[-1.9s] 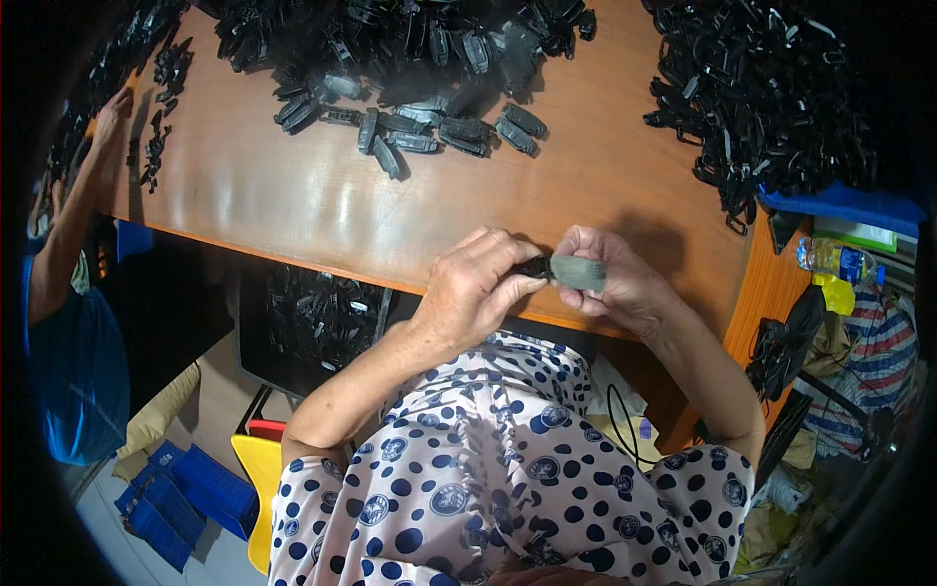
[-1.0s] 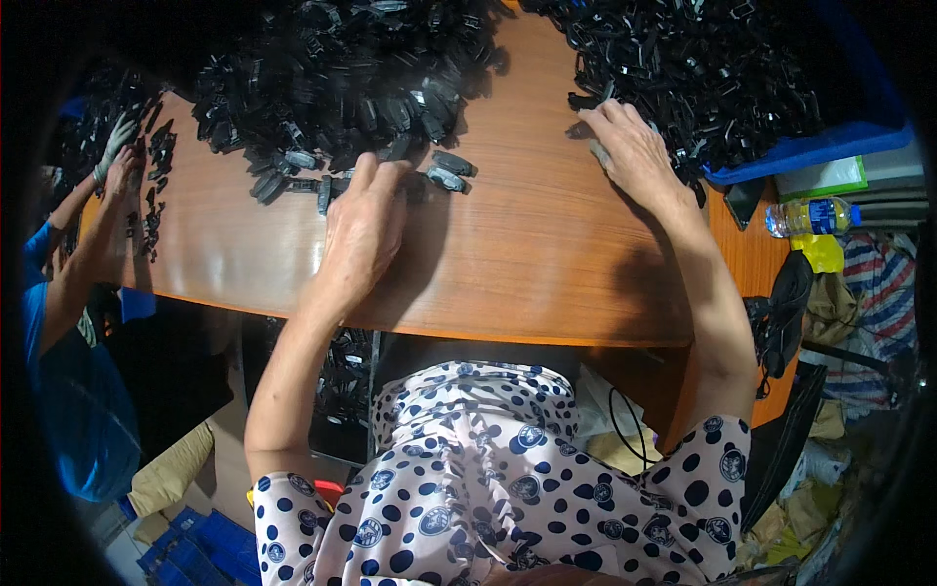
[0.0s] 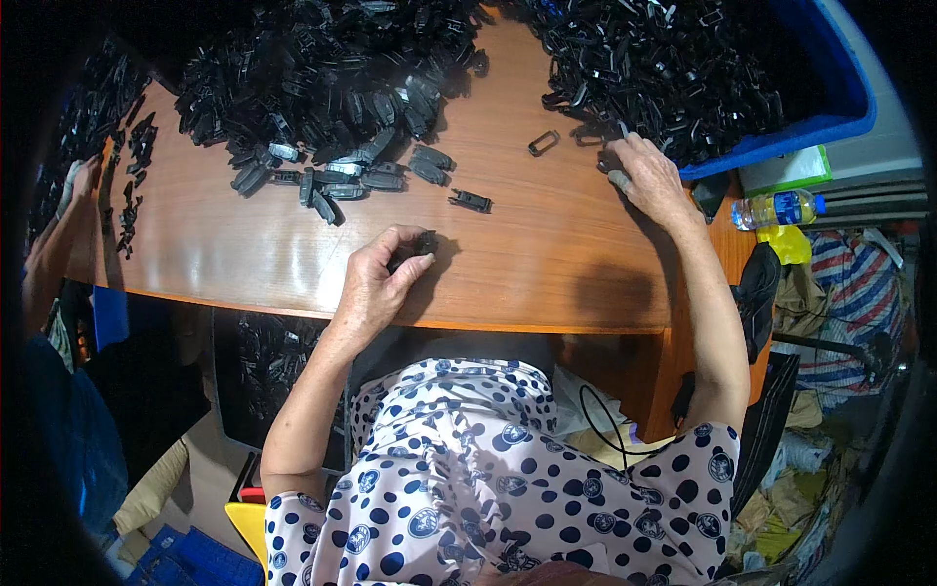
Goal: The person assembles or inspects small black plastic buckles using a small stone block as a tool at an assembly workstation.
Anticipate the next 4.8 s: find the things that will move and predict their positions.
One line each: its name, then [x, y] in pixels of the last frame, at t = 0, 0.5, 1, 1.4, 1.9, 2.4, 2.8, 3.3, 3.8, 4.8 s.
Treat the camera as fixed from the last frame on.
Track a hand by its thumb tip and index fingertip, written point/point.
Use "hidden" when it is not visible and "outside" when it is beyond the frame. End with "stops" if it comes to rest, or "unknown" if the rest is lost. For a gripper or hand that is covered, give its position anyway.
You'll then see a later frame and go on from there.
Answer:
black plastic buckle body: [419, 245] [438, 248] [434, 248] [449, 256] [466, 303] [479, 258] hidden hidden hidden hidden
black plastic buckle loop: [543, 142] [518, 178] [482, 234] [483, 243] [495, 302] [500, 268] hidden hidden hidden hidden
black plastic buckle body: [470, 201] [470, 201] [470, 201] [470, 201] [470, 201] [470, 201] [490, 195] [445, 218] [449, 251] [460, 260]
black plastic buckle loop: hidden hidden hidden hidden hidden hidden [603, 161] [591, 159] [474, 250] [476, 260]
left hand: [428, 260]/[421, 237] [447, 263]/[441, 245] [442, 261]/[434, 234] [450, 272]/[444, 246] [470, 317]/[461, 295] [499, 271]/[500, 246] [468, 215]/[483, 196] [448, 235]/[447, 210] [455, 267]/[447, 240] [459, 269]/[455, 251]
right hand: [621, 170]/[615, 148] [551, 149]/[522, 128] [501, 237]/[497, 212] [491, 243]/[487, 226] [488, 306]/[493, 292] [507, 258]/[483, 227] [617, 182]/[610, 161] [589, 165]/[594, 141] [486, 251]/[488, 238] [480, 249]/[483, 253]

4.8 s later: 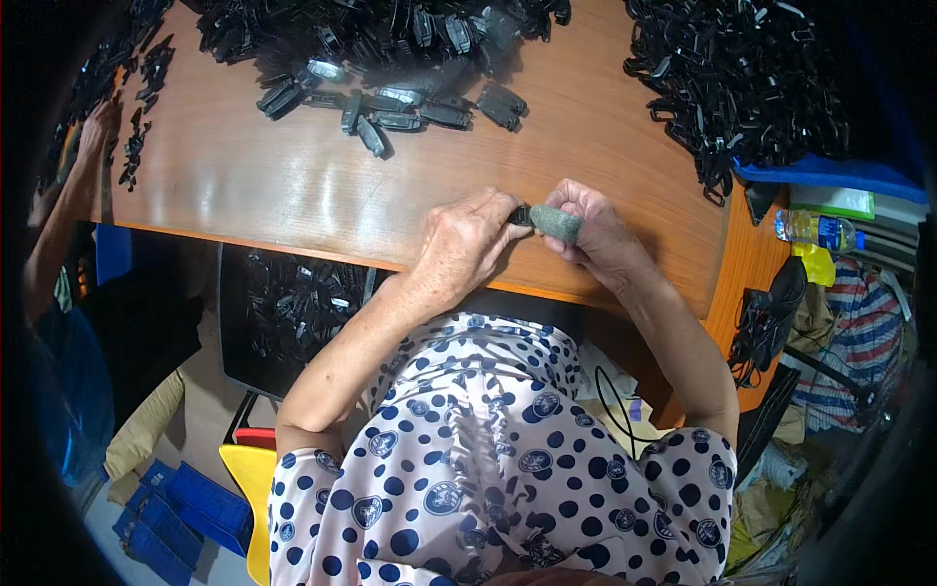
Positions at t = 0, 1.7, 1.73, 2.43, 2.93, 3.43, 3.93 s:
black plastic buckle body: hidden hidden hidden [499, 177] [519, 202] [534, 219] [536, 239]
black plastic buckle loop: hidden hidden hidden [635, 135] [605, 180] [575, 214] [564, 243]
left hand: [519, 226]/[518, 205] [475, 137]/[493, 115] [480, 129]/[500, 109] [493, 193]/[489, 171] [524, 223]/[517, 194] [533, 240]/[529, 212] [530, 248]/[532, 223]
right hand: [543, 207]/[546, 212] [645, 91]/[643, 68] [647, 90]/[644, 69] [649, 152]/[652, 145] [630, 194]/[619, 141] [605, 224]/[596, 185] [572, 228]/[569, 231]

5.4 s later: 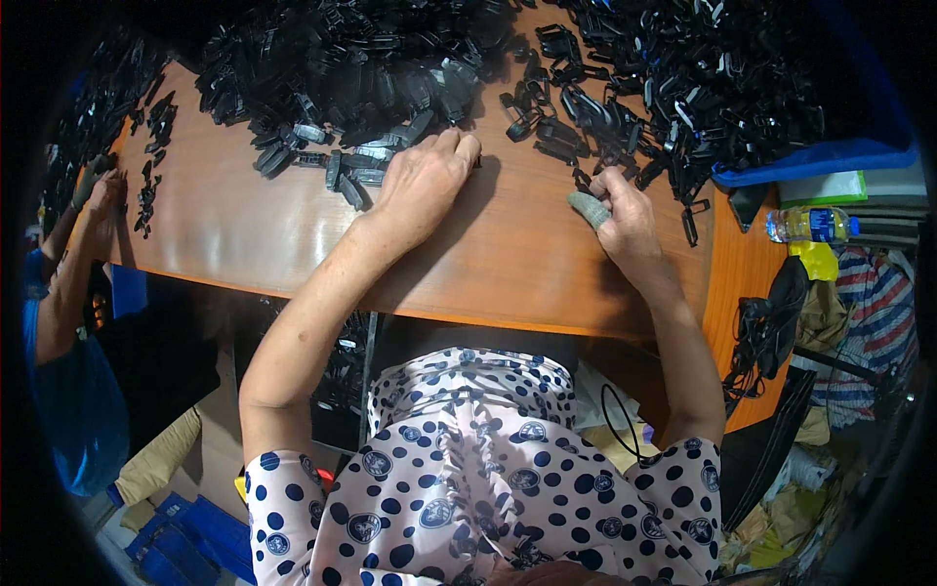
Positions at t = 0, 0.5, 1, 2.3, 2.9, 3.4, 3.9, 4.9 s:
black plastic buckle body: [471, 154] [507, 248] [519, 280] hidden hidden hidden hidden hidden
black plastic buckle loop: [584, 182] [545, 247] [543, 278] hidden hidden hidden hidden hidden
black plastic buckle body: [353, 192] [353, 192] [353, 192] [358, 196] [421, 229] [508, 252] [520, 271] [427, 275]
black plastic buckle loop: hidden hidden hidden hidden [583, 199] [572, 230] [546, 275] [450, 285]
left hand: [451, 166]/[460, 149] [508, 263]/[504, 231] [514, 291]/[518, 269] [347, 214]/[352, 189] [427, 245]/[419, 213] [518, 267]/[513, 246] [512, 285]/[512, 260] [437, 290]/[434, 266]
right hand: [590, 202]/[595, 189] [550, 254]/[547, 241] [541, 281]/[546, 272] [572, 163]/[574, 143] [556, 208]/[567, 175] [554, 254]/[560, 210] [559, 281]/[542, 268] [430, 287]/[424, 236]

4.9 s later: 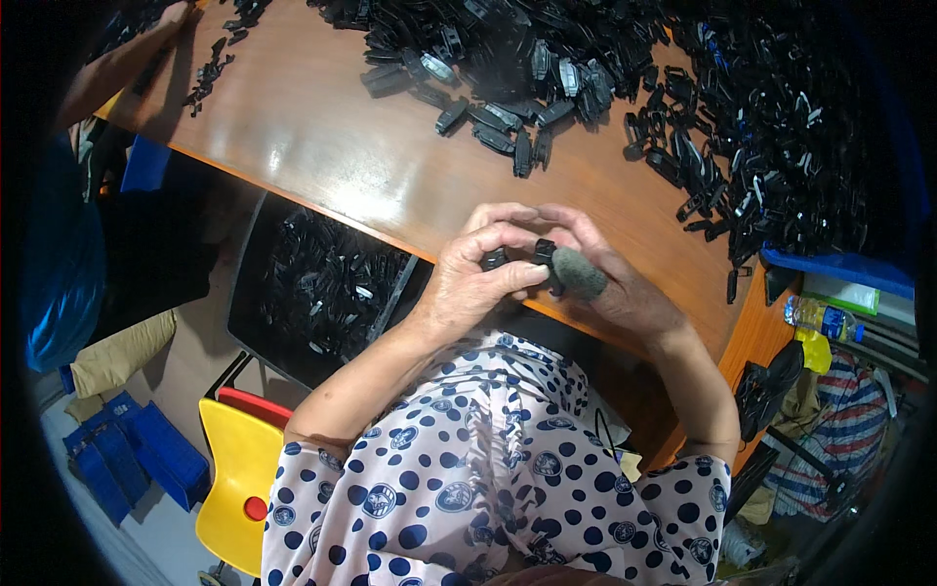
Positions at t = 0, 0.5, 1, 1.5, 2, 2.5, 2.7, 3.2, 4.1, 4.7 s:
black plastic buckle body: [539, 255] [459, 244] hidden hidden hidden hidden hidden hidden hidden hidden
black plastic buckle loop: [555, 271] [468, 252] hidden hidden hidden hidden hidden hidden hidden hidden
black plastic buckle body: [451, 116] [451, 116] [451, 116] [469, 117] [560, 200] [570, 223] [571, 232] [583, 221] hidden hidden
black plastic buckle loop: hidden hidden hidden [666, 158] [612, 216] [602, 232] [591, 238] [601, 231] hidden hidden
black plastic buckle body: hidden hidden hidden hidden hidden hidden hidden [498, 140] [498, 140] [500, 176]
black plastic buckle loop: hidden hidden hidden [641, 130] [641, 130] [641, 130] [641, 130] [641, 130] [630, 156] [622, 173]
left hand: [543, 272]/[542, 248] [457, 263]/[462, 244] [387, 215]/[372, 188] [477, 139]/[469, 119] [568, 217]/[572, 189] [563, 240]/[572, 216] [565, 244]/[573, 217] [579, 242]/[579, 217] [486, 150]/[492, 131] [500, 190]/[514, 179]
right hand: [545, 268]/[535, 215] [471, 276]/[442, 222] [646, 170]/[636, 143] [668, 154]/[673, 139] [634, 226]/[623, 200] [614, 234]/[605, 218] [596, 232]/[597, 227] [597, 225]/[582, 215] [631, 130]/[639, 116] [634, 180]/[637, 161]

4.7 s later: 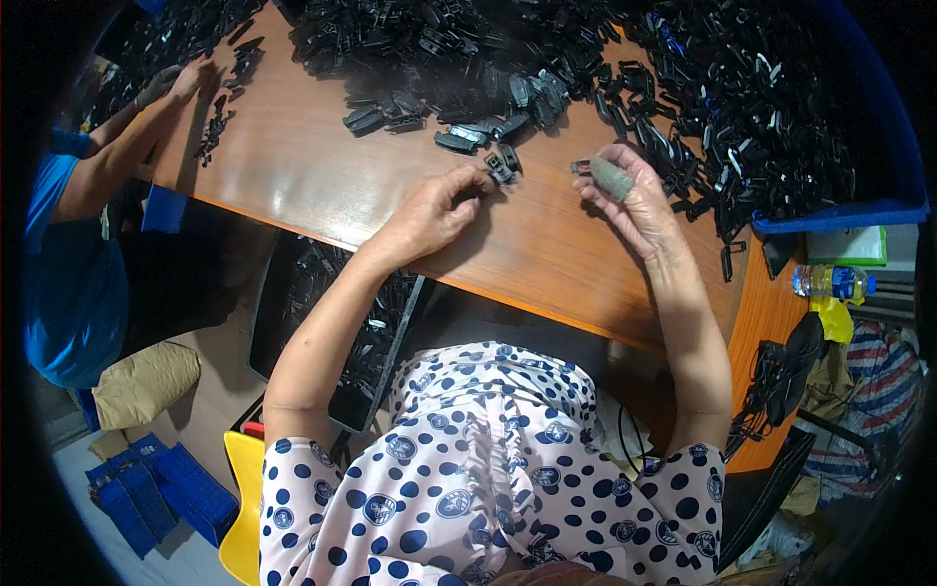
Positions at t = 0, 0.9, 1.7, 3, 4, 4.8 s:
black plastic buckle body: [471, 190] [520, 215] [533, 221] [398, 314] hidden hidden
black plastic buckle loop: [584, 168] [544, 216] [551, 226] hidden hidden hidden
black plastic buckle body: [498, 168] [512, 178] [512, 178] [512, 178] hidden [538, 241]
black plastic buckle loop: hidden hidden hidden hidden [663, 193] [565, 244]
left hand: [474, 203]/[486, 191] [526, 230]/[524, 213] [536, 237]/[534, 218] [407, 320]/[412, 310] [491, 223]/[513, 200] [539, 257]/[537, 233]
right hand: [595, 171]/[597, 154] [557, 222]/[551, 204] [562, 225]/[552, 216] [441, 325]/[423, 265] [654, 197]/[654, 188] [575, 246]/[574, 231]

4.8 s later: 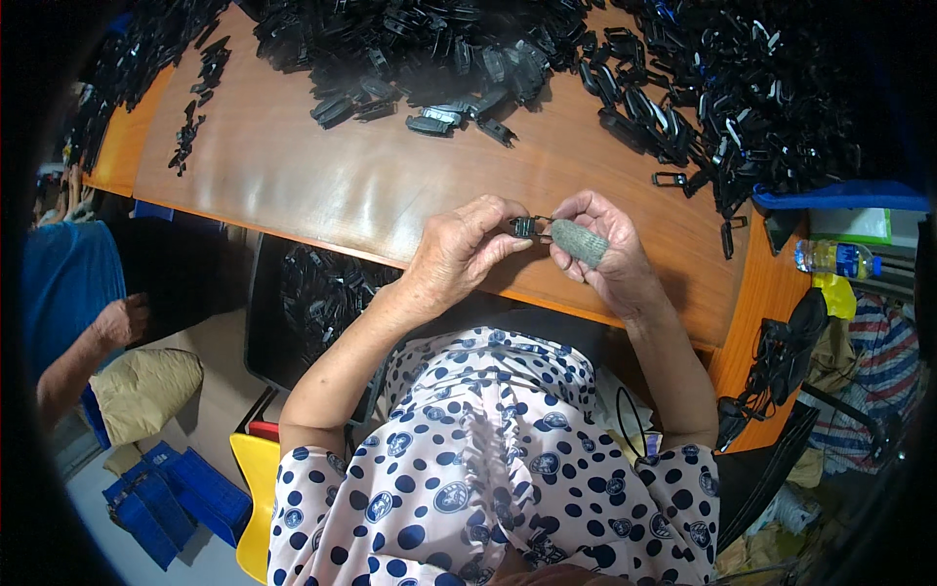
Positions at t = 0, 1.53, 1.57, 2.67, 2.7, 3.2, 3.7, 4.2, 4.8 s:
black plastic buckle body: [520, 227] [523, 195] [514, 179] hidden hidden hidden hidden hidden hidden
black plastic buckle body: hidden hidden hidden [536, 218] [537, 222] [545, 262] [549, 284] [542, 219] hidden
black plastic buckle loop: [669, 179] [669, 179] [669, 179] [565, 226] [566, 230] [571, 266] [567, 289] [556, 228] hidden
black plastic buckle body: [496, 132] [496, 132] [496, 132] [496, 132] [496, 132] [496, 132] [496, 132] [496, 132] [423, 184]
left hand: [522, 244]/[519, 219] [539, 200]/[546, 196] [529, 186]/[533, 180] [540, 234]/[543, 204] [541, 239]/[543, 208] [539, 279]/[543, 248] [557, 303]/[554, 274] [559, 217]/[570, 207] [396, 199]/[430, 182]
right hand: [560, 231]/[558, 214] [600, 234]/[583, 198] [614, 227]/[605, 190] [584, 224]/[567, 198] [583, 229]/[567, 203] [570, 282]/[567, 253] [566, 294]/[566, 275] [547, 233]/[534, 178] [655, 140]/[644, 118]

